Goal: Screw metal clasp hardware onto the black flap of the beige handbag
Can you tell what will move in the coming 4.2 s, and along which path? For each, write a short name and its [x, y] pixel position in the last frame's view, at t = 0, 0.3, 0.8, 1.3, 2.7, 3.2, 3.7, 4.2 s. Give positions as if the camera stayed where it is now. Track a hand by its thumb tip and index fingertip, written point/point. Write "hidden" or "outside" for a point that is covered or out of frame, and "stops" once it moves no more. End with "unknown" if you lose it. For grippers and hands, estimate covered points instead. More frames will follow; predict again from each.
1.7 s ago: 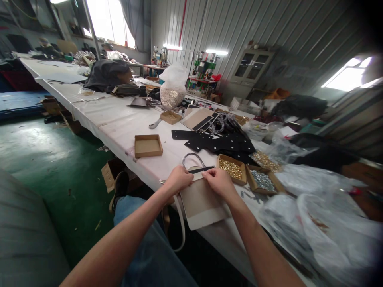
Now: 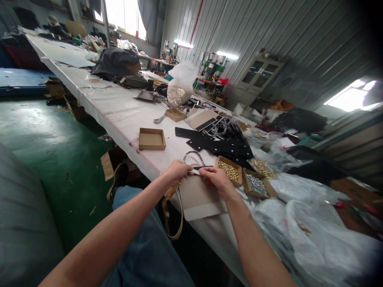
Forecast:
long beige strap: [180, 207] [179, 208] [179, 207] [188, 204] [186, 196] [180, 186] stops
left hand: [192, 170]/[191, 174] [191, 174]/[189, 178] [195, 171]/[189, 178] [216, 155]/[209, 164] [191, 194]/[188, 203] [187, 183]/[187, 193] [188, 181]/[187, 190] [188, 186]/[187, 193]
right hand: [199, 171]/[199, 172] [197, 173]/[198, 174] [197, 173]/[198, 174] [198, 174]/[201, 175] [192, 186]/[193, 189] [182, 173]/[183, 176] [181, 168]/[181, 171] [181, 169]/[182, 172]

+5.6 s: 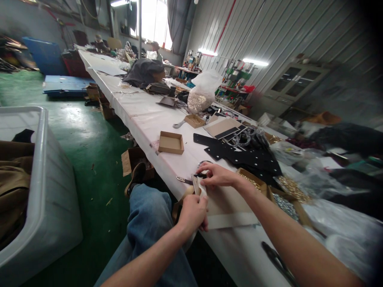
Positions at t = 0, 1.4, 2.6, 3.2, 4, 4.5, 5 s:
beige handbag panel with black flap and handle: [224, 203] [216, 201] [208, 195] [202, 190] [200, 184] stops
long beige strap: [200, 194] [160, 206] [184, 222] [203, 221] [221, 220] [227, 220] [221, 220]
left hand: [210, 195]/[208, 209] [162, 186]/[166, 199] [189, 212]/[190, 225] [208, 224]/[205, 237] [226, 223]/[223, 236] [229, 215]/[227, 227] [231, 196]/[230, 207]
right hand: [201, 183]/[196, 176] [199, 177]/[197, 176] [225, 195]/[239, 200] [235, 198]/[235, 203] [229, 214]/[228, 206] [236, 208]/[232, 213] [234, 186]/[234, 190]

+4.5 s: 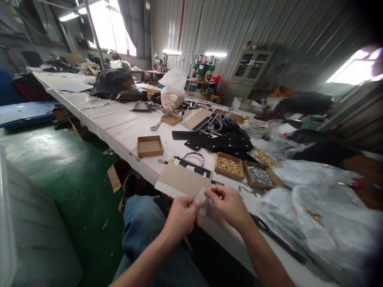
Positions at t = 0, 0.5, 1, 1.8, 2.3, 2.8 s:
long beige strap: [202, 204] [202, 206] [199, 209] stops
left hand: [202, 198]/[204, 210] [206, 181]/[206, 191] [206, 183]/[205, 192] [202, 184]/[203, 193] [202, 184]/[203, 193] [202, 181]/[205, 193]
right hand: [207, 190]/[207, 196] [208, 171]/[209, 174] [207, 171]/[207, 174] [200, 173]/[203, 172] [203, 179]/[202, 172] [203, 179]/[210, 177]

